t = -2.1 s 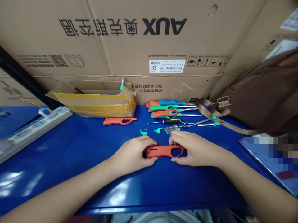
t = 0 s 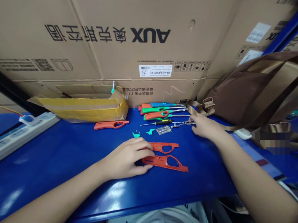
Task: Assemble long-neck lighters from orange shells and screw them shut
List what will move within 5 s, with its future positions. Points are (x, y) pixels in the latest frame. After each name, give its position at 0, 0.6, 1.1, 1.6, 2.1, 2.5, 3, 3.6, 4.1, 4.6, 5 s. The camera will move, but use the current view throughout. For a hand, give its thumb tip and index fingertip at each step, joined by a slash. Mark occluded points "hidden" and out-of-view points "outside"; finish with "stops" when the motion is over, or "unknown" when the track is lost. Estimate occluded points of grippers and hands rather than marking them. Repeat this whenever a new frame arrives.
orange lighter shell half with slot: (163, 162) (163, 163) (158, 159) (155, 159) (152, 155) (152, 158) (149, 157) (149, 157) (149, 157) (153, 156) (152, 157)
metal lighter neck with wires and igniter: (187, 124) (188, 124) (185, 111) (176, 133) (175, 134) (174, 132) (174, 137) (175, 142) (175, 154) (175, 152) (174, 152)
left hand: (151, 166)/(155, 159) (150, 168)/(146, 166) (148, 167)/(141, 166) (150, 167)/(154, 154) (146, 161)/(150, 152) (152, 168)/(153, 157) (148, 148)/(150, 141) (147, 139)/(147, 139) (150, 147)/(150, 143) (148, 153)/(150, 151) (148, 157)/(151, 153)
right hand: (194, 127)/(190, 124) (188, 125)/(188, 124) (182, 115)/(178, 113) (168, 134)/(165, 126) (170, 133)/(166, 132) (170, 130)/(166, 131) (168, 137)/(168, 139) (168, 146)/(167, 145) (171, 160)/(171, 160) (172, 155)/(173, 155) (173, 153)/(175, 156)

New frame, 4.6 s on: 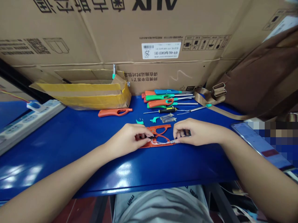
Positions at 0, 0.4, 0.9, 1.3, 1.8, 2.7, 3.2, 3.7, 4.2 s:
metal lighter neck with wires and igniter: (179, 139) (179, 139) (178, 137) (179, 135) (178, 136) (176, 135) stops
right hand: (176, 142)/(177, 142) (176, 140)/(178, 143) (175, 138)/(176, 142) (177, 136)/(177, 140) (177, 138)/(174, 139) (169, 137)/(170, 137) (166, 140)/(163, 140) (164, 140)/(164, 140) (164, 141)/(166, 140)

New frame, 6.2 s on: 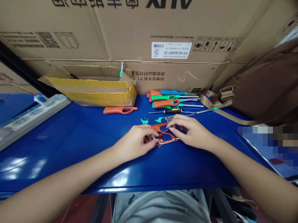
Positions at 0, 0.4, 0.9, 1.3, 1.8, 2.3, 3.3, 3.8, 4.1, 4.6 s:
green plastic trigger: (160, 120) (159, 120) (163, 131) (162, 134) (167, 134) (166, 137) stops
left hand: (156, 140)/(160, 139) (156, 142)/(160, 137) (158, 134)/(163, 128) (160, 134)/(160, 134) (157, 139)/(160, 135) (157, 138)/(160, 138) (158, 140)/(161, 139) (162, 151)/(163, 137) (159, 147)/(163, 141) (161, 146)/(159, 143)
right hand: (172, 129)/(168, 130) (165, 118)/(163, 117) (165, 128)/(168, 132) (165, 139)/(165, 136) (174, 136)/(173, 139) (172, 138)/(172, 140) (171, 139)/(170, 142) (174, 138)/(177, 142) (174, 139)/(176, 143) (173, 139)/(173, 144)

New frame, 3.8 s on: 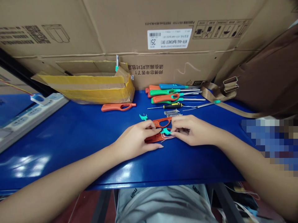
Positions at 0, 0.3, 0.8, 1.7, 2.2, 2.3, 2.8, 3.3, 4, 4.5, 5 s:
left hand: (161, 147)/(162, 133) (158, 143)/(162, 137) (160, 142)/(158, 139) (160, 143)/(159, 141) (158, 142)/(160, 139) (158, 141)/(160, 138) (157, 138)/(159, 135) (156, 138)/(159, 135) (156, 138)/(160, 135) (158, 139)/(166, 137) (158, 138)/(167, 138)
right hand: (174, 134)/(176, 137) (174, 135)/(175, 139) (173, 135)/(173, 140) (172, 137)/(171, 140) (170, 134)/(172, 137) (169, 134)/(172, 137) (170, 139)/(167, 139) (169, 133)/(168, 135) (171, 132)/(171, 134) (170, 133)/(169, 134) (173, 132)/(170, 134)

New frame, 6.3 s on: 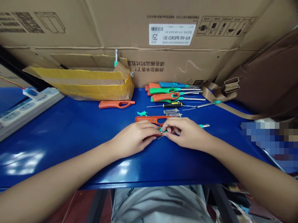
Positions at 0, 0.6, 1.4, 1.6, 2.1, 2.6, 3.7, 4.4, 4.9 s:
metal lighter neck with wires and igniter: (184, 129) (182, 130) (190, 129) (190, 129) (190, 128) (189, 128) (188, 127) (188, 127) (187, 129)
clear plastic gas tank: (174, 115) (173, 114) (163, 130) (159, 130) (150, 123) (150, 126) (144, 121) (147, 124) (153, 131)
left hand: (157, 137)/(164, 137) (157, 138)/(163, 137) (160, 133)/(163, 120) (159, 131)/(163, 128) (156, 123)/(156, 124) (156, 122)/(151, 132) (159, 119)/(147, 130) (158, 127)/(149, 133) (160, 132)/(161, 135)
right hand: (167, 133)/(163, 133) (174, 119)/(170, 119) (163, 133)/(161, 131) (163, 136)/(159, 131) (168, 139)/(167, 140) (174, 138)/(172, 141) (175, 133)/(170, 134) (174, 131)/(171, 133) (164, 132)/(166, 131)

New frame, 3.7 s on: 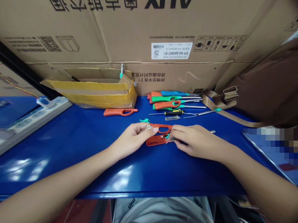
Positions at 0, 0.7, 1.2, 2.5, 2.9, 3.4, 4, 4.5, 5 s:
clear plastic gas tank: (147, 129) (150, 132) (155, 139) (156, 141) (156, 141) (156, 142) stops
left hand: (161, 127)/(150, 138) (160, 134)/(152, 141) (162, 140)/(163, 143) (161, 144)/(165, 143) (161, 143)/(165, 142) (161, 144)/(165, 143) (162, 145)/(166, 145) stops
right hand: (177, 141)/(173, 142) (176, 139)/(173, 140) (166, 139)/(168, 138) (167, 141)/(167, 144) (168, 141)/(168, 145) (168, 142)/(168, 146) (167, 142)/(166, 146) stops

